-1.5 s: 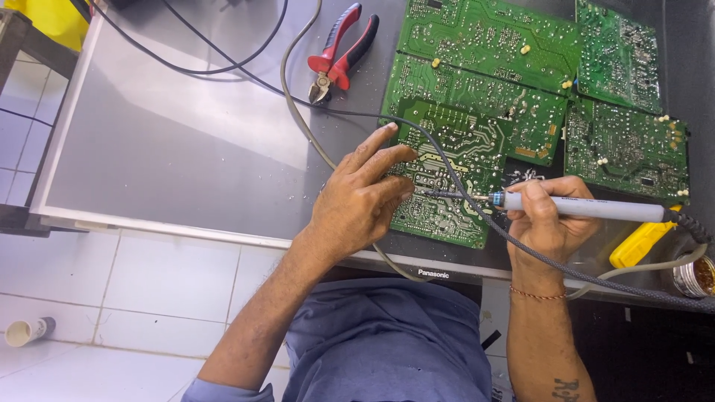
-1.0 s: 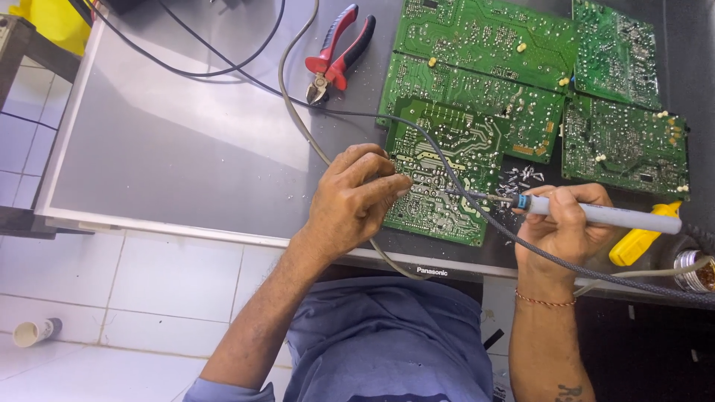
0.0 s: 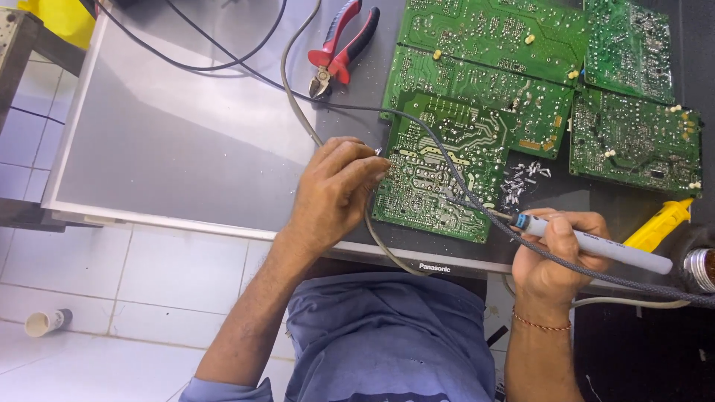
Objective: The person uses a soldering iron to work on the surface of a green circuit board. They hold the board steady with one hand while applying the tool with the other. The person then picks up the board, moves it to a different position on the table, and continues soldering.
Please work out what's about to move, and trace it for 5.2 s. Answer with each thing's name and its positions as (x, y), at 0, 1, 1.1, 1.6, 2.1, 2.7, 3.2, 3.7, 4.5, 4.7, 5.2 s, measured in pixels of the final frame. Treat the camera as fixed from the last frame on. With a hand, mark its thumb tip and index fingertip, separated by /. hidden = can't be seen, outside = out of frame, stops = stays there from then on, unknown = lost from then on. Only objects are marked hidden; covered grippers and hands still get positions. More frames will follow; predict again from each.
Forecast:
grey soldering iron: (564, 234) (571, 254) (572, 248) (553, 244) (552, 242) (550, 243) (550, 242) (549, 241) (549, 241) (565, 237) (608, 239)
left hand: (382, 170)/(386, 162) (411, 196)/(420, 188) (415, 197)/(423, 189) (413, 198)/(424, 190) (416, 197)/(425, 191) (416, 197)/(426, 191) (418, 197)/(425, 190) (417, 196)/(424, 189) (418, 196)/(425, 188) (408, 192)/(412, 183) (368, 176)/(371, 154)
right hand: (556, 223)/(557, 225) (565, 238)/(570, 249) (565, 232)/(567, 241) (547, 230)/(553, 237) (544, 227)/(548, 232) (542, 227)/(545, 234) (542, 226)/(544, 233) (543, 225)/(544, 232) (542, 224)/(545, 231) (565, 224)/(563, 233) (611, 230)/(603, 233)

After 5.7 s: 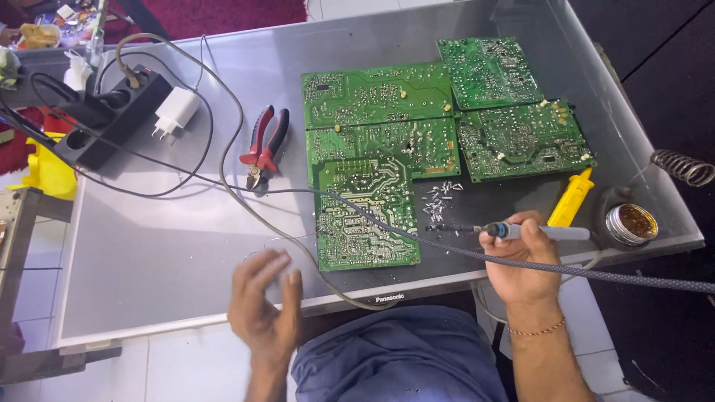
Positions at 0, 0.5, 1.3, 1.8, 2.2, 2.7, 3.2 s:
grey soldering iron: (522, 232) (458, 309) (336, 352) (275, 369) (291, 372) (291, 366) (296, 360)
green circuit board with wide silver traces: (365, 213) (365, 213) (365, 213) (365, 213) (370, 210) (371, 213) (394, 230)
left hand: (291, 270)/(286, 259) (419, 349)/(419, 302) (316, 359)/(335, 339) (266, 360)/(298, 370) (304, 360)/(321, 368) (311, 352)/(319, 368) (316, 350)/(323, 363)
right hand: (523, 224)/(514, 225) (461, 316)/(441, 295) (380, 393)/(363, 377) (464, 275)/(460, 247) (410, 226)/(427, 186) (415, 225)/(421, 202) (445, 243)/(451, 213)

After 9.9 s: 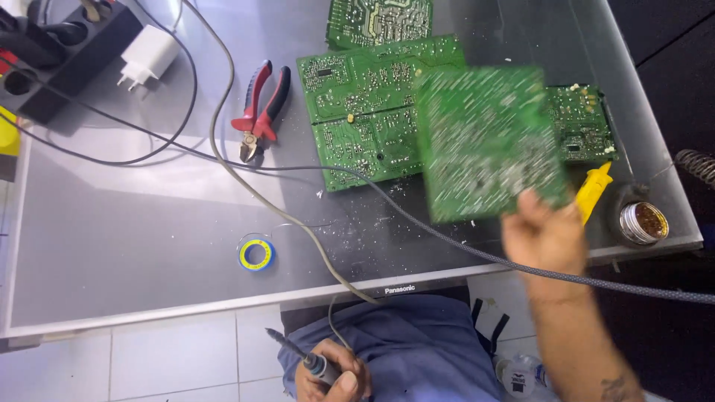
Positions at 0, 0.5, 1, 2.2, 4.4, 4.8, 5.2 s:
grey soldering iron: (321, 367) (318, 361) (316, 361) (340, 360) (584, 271) (582, 222) (581, 197)
bright green square circuit board: (492, 143) (424, 201) (417, 204) (405, 206) stops
left hand: (353, 373)/(349, 372) (355, 371)/(355, 369) (350, 367)/(348, 367) (376, 372)/(376, 365) (607, 263)/(606, 243) (578, 328)/(591, 268) (395, 367)/(404, 321)
right hand: (524, 201)/(547, 179) (453, 254)/(481, 207) (449, 259)/(455, 208) (462, 255)/(477, 219) unknown

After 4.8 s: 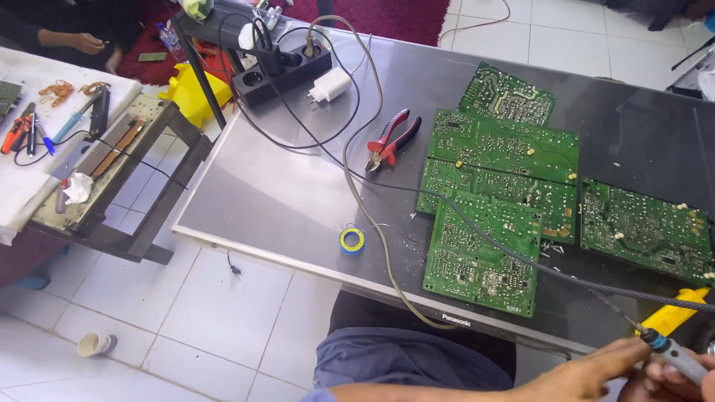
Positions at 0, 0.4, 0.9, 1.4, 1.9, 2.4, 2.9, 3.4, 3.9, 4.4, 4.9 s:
grey soldering iron: (666, 334) (673, 319) (675, 316) (665, 328) (615, 301) (610, 289) (623, 282) (649, 278) (639, 245) (601, 186) (576, 184)
blue and yellow solder wire spool: (352, 240) (352, 240) hidden hidden hidden hidden hidden hidden (368, 236) (385, 247) (381, 245)
left hand: outside/(664, 360) (455, 346)/(471, 319) (368, 251)/(360, 252) (397, 242)/(396, 219) (408, 230)/(418, 212) (391, 253)/(396, 261) (444, 252)/(445, 240) (427, 246)/(418, 244) (453, 223)/(445, 221) (448, 191)/(443, 194) (444, 195)/(440, 197)

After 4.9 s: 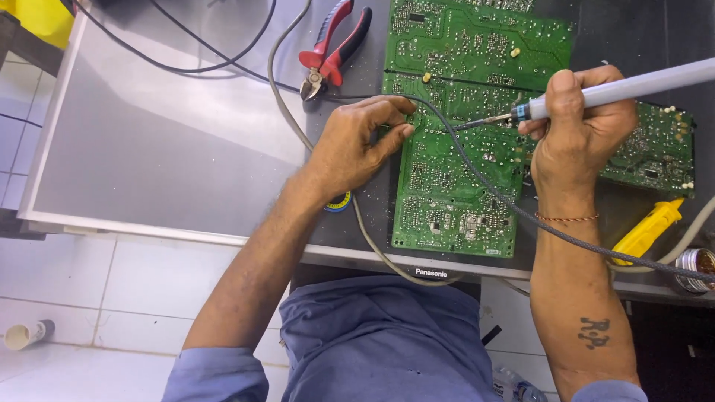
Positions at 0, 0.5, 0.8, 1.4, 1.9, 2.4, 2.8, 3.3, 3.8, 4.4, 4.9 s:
grey soldering iron: (581, 98) (563, 99) (557, 98) (553, 99) (553, 97) (553, 98) (553, 98) (551, 98) (557, 97) (562, 98) (563, 101)
blue and yellow solder wire spool: (337, 201) (341, 201) (344, 202) (343, 202) (343, 202) (347, 201) (346, 201) (344, 200) (346, 202) (355, 204) hidden
right hand: (563, 74)/(562, 95) (545, 76)/(545, 98) (539, 77)/(542, 97) (529, 78)/(531, 97) (528, 77)/(530, 98) (532, 78)/(532, 95) (533, 77)/(532, 94) (528, 76)/(522, 96) stops

